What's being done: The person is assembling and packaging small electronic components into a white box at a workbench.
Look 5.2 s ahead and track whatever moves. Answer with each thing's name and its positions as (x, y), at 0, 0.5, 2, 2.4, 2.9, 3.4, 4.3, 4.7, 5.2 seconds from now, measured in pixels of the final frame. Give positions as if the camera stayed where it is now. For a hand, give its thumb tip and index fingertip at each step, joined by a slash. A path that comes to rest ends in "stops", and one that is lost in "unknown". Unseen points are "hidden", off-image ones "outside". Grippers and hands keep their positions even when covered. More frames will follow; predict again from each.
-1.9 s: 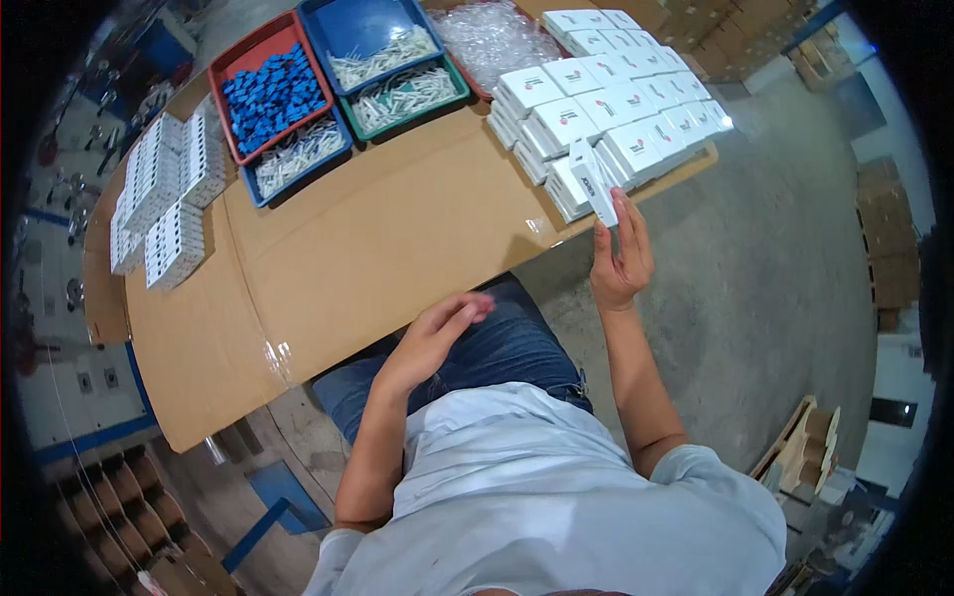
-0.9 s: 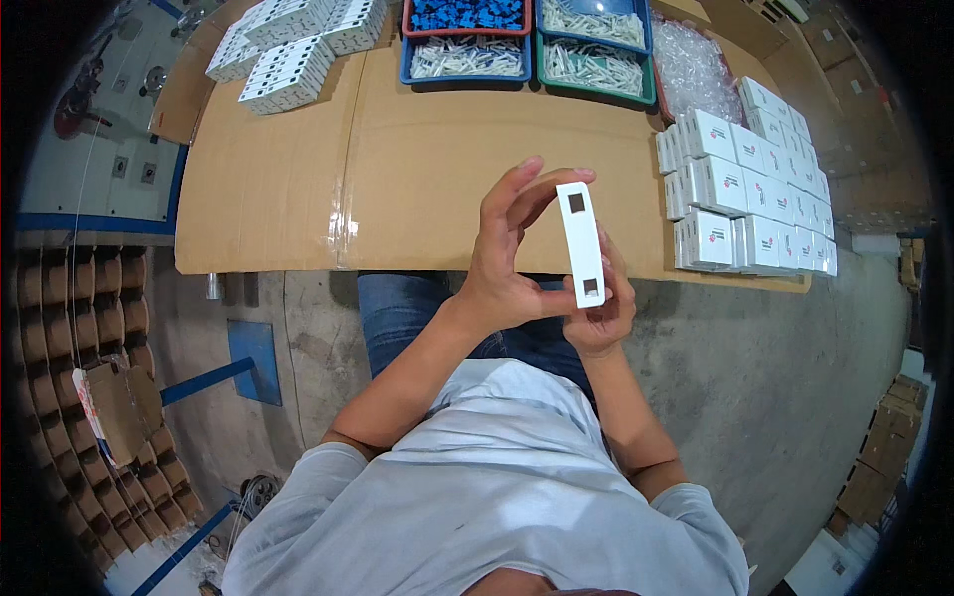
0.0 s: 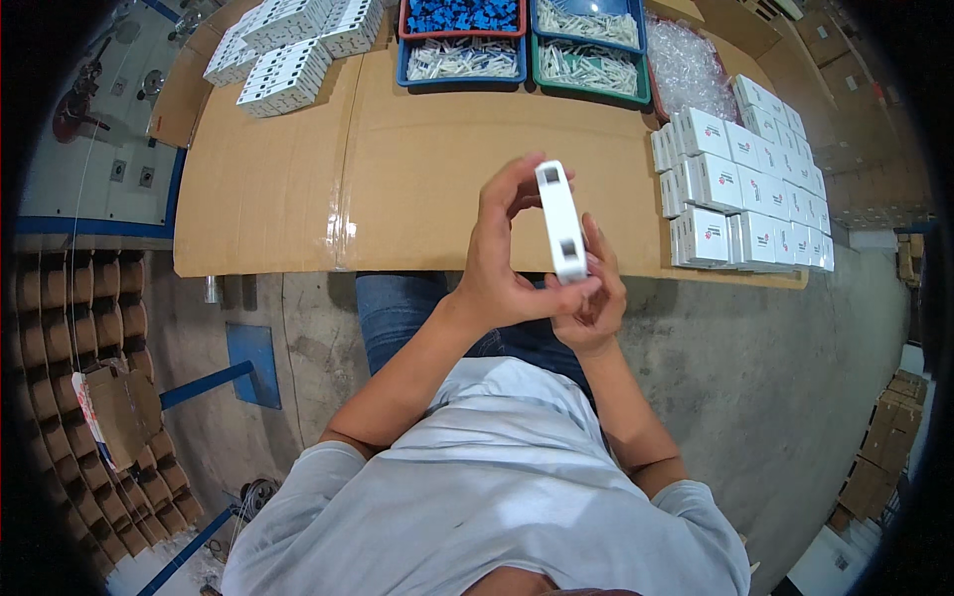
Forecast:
white plastic switch box with cover: (560, 222) (546, 233) (557, 248) (556, 248) (548, 229) (541, 227) (543, 237) stops
left hand: (586, 278)/(543, 164) (508, 183)/(554, 203) (532, 210)/(562, 240) (533, 209)/(564, 238) (540, 213)/(559, 224) (538, 221)/(557, 225) (542, 238)/(545, 211) stops
right hand: (553, 286)/(589, 253) (546, 269)/(561, 234) (545, 258)/(563, 223) (544, 258)/(564, 222) (545, 275)/(558, 206) (533, 279)/(542, 202) (556, 286)/(540, 214) stops

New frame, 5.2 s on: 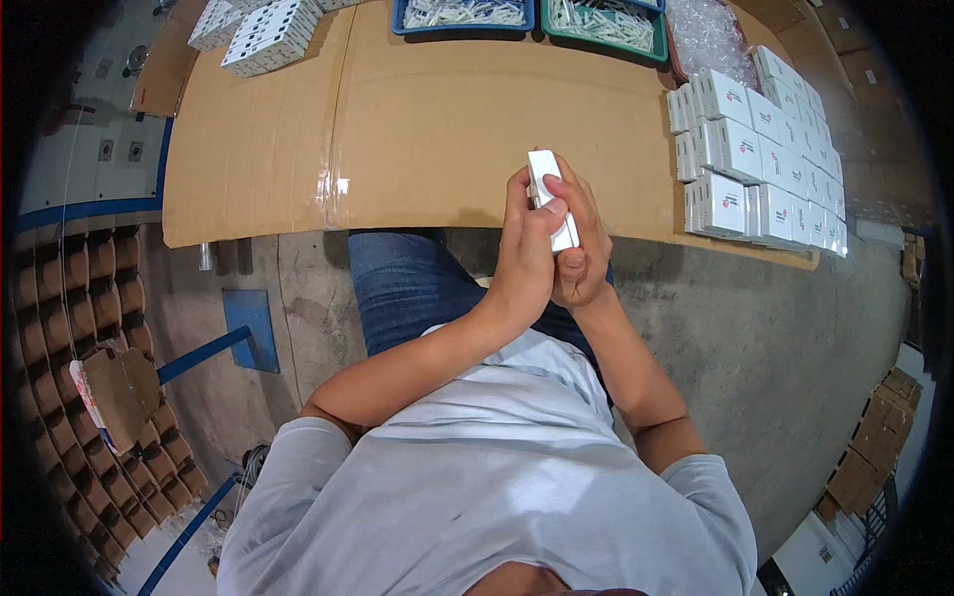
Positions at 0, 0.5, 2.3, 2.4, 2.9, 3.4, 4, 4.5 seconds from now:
white plastic switch box with cover: (553, 200) (521, 187) (552, 180) (548, 184) (538, 191) stops
left hand: (551, 200)/(550, 170) (516, 173)/(522, 150) (510, 157)/(548, 162) (532, 165)/(558, 167) (533, 179)/(550, 177) (527, 181)/(554, 176) (537, 189)/(552, 174) (539, 196)/(550, 170)
right hand: (574, 249)/(550, 175) (612, 189)/(589, 143) (545, 241)/(558, 154) (539, 244)/(552, 155) (523, 245)/(540, 161) (537, 237)/(537, 164) (549, 239)/(540, 166) (557, 241)/(538, 171)

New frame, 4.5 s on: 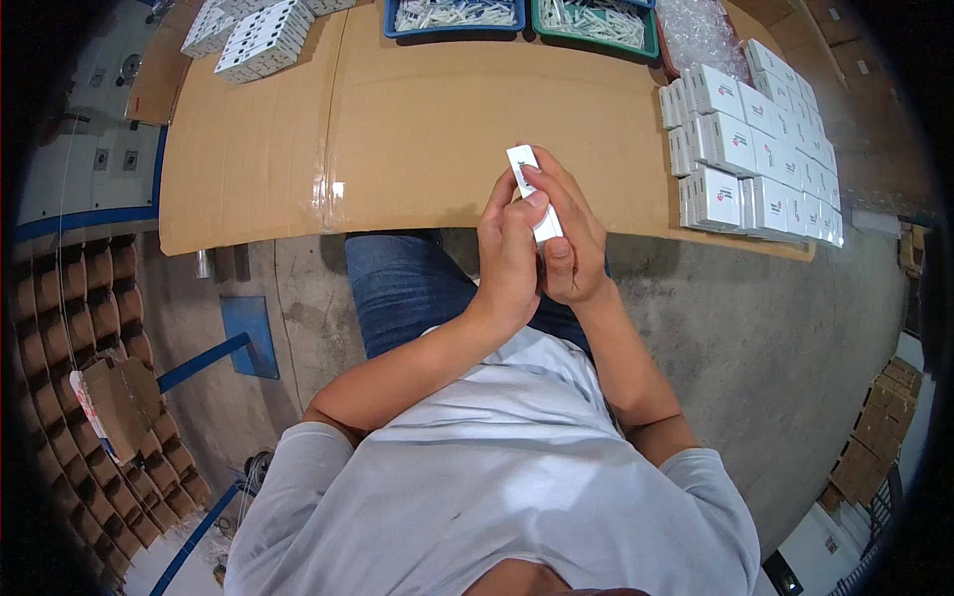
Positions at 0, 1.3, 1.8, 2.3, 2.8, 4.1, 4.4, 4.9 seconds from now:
white plastic switch box with cover: (534, 192) (554, 190) (503, 207) (526, 180) (521, 182) (524, 191) (521, 191) (507, 194)
left hand: (534, 194)/(544, 168) (548, 197)/(519, 142) (464, 129)/(527, 156) (526, 172)/(530, 159) (516, 178)/(511, 161) (514, 193)/(514, 174) (509, 194)/(512, 173) (504, 192)/(494, 147)
right hand: (553, 238)/(532, 169) (616, 218)/(550, 143) (494, 272)/(498, 170) (527, 252)/(528, 147) (521, 253)/(522, 151) (547, 236)/(517, 165) (549, 238)/(514, 164) (577, 176)/(534, 131)

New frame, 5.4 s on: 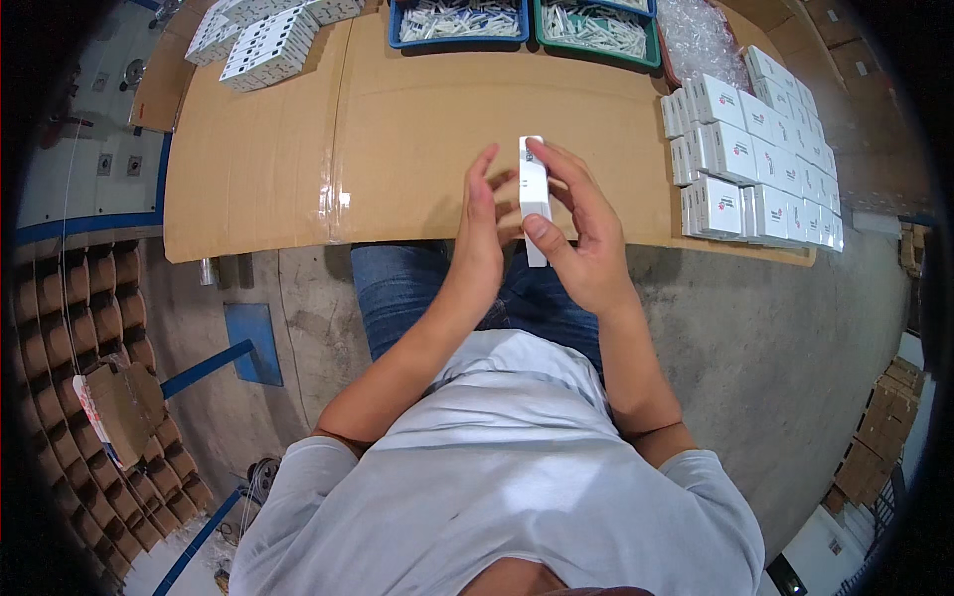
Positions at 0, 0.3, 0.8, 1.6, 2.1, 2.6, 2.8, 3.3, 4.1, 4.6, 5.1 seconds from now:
left hand: (470, 179)/(499, 151) (514, 169)/(546, 183) (511, 184)/(550, 187) (515, 188)/(547, 189) (514, 187)/(545, 189) (509, 185)/(548, 185) (513, 182)/(549, 185) (529, 196)/(538, 165) (508, 198)/(552, 184) (489, 197)/(544, 187) (484, 182)/(538, 171)
right hand: (528, 218)/(537, 149) (515, 236)/(523, 165) (523, 237)/(518, 170) (534, 234)/(523, 174) (536, 230)/(523, 173) (550, 231)/(524, 163) (555, 234)/(528, 155) (579, 240)/(537, 153) (555, 270)/(539, 157) (512, 269)/(529, 166) (511, 242)/(522, 159)

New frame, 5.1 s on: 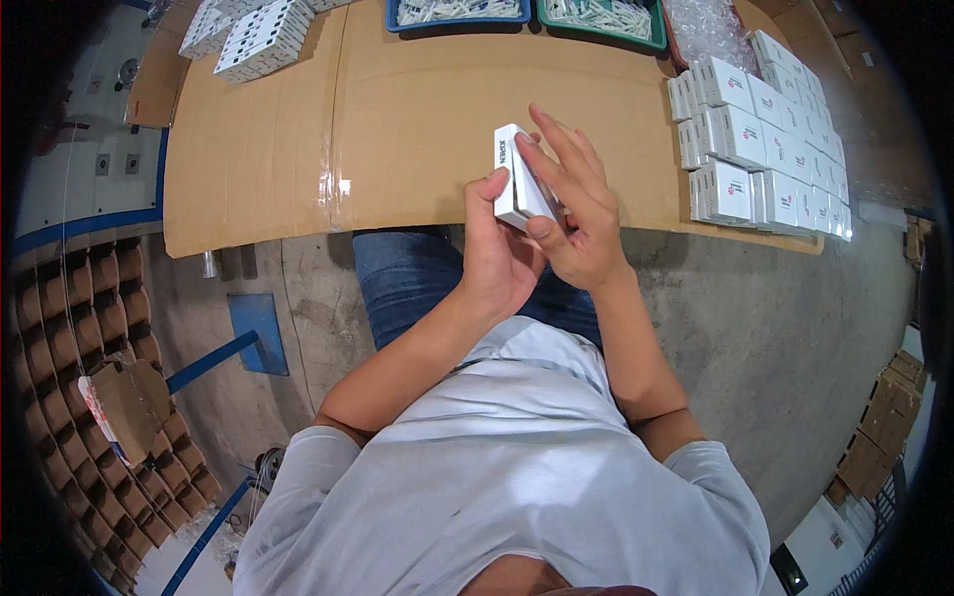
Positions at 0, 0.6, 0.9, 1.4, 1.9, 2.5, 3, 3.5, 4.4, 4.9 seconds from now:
white plastic switch box with cover: (522, 179) (503, 182) (514, 178) (525, 179) (528, 179) (538, 176) (554, 178) (573, 208) (507, 166) (514, 168)
left hand: (486, 166)/(543, 154) (423, 149)/(518, 138) (488, 153)/(525, 148) (495, 160)/(546, 171) (511, 162)/(544, 162) (532, 166)/(533, 136) (561, 185)/(527, 129) (593, 223)/(516, 124) (532, 178)/(478, 128) (540, 187)/(498, 142)
right hand: (516, 228)/(525, 141) (509, 248)/(520, 152) (519, 249)/(531, 151) (540, 232)/(523, 146) (559, 215)/(541, 136) (578, 219)/(548, 135) (612, 223)/(555, 141) (627, 234)/(558, 150) (561, 191)/(549, 135) (571, 176)/(544, 151)

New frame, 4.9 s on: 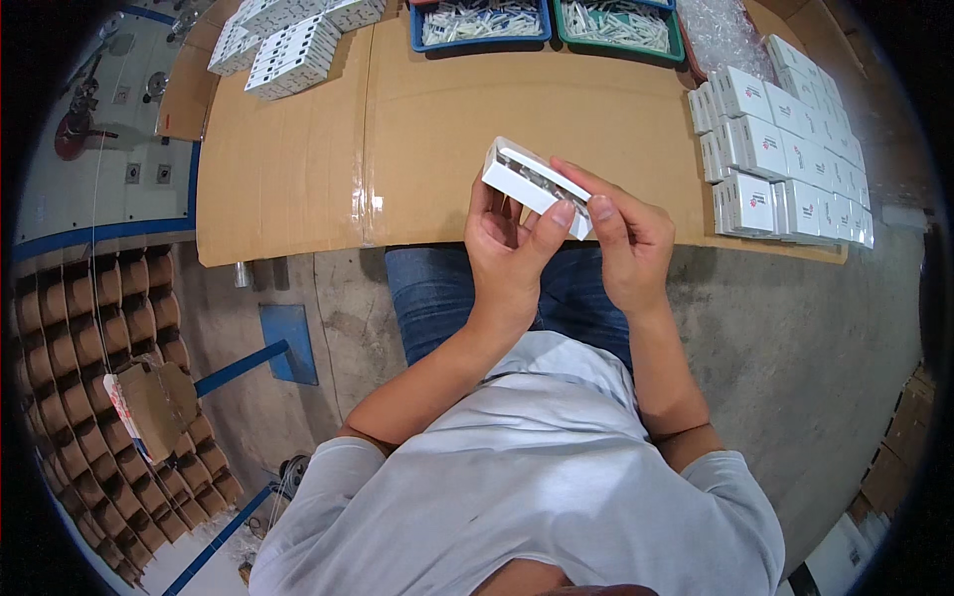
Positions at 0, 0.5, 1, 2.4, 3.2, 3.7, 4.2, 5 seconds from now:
left hand: (563, 207)/(523, 163) (558, 205)/(521, 166) (559, 203)/(523, 163) (558, 251)/(524, 139) (565, 277)/(525, 140) (560, 272)/(523, 144) (566, 259)/(520, 146) (558, 255)/(520, 139)
right hand: (593, 195)/(567, 171) (592, 198)/(565, 171) (592, 198)/(564, 175) (566, 209)/(563, 166) (560, 258)/(571, 143) (566, 271)/(551, 161) (562, 261)/(556, 157) (558, 256)/(550, 158)

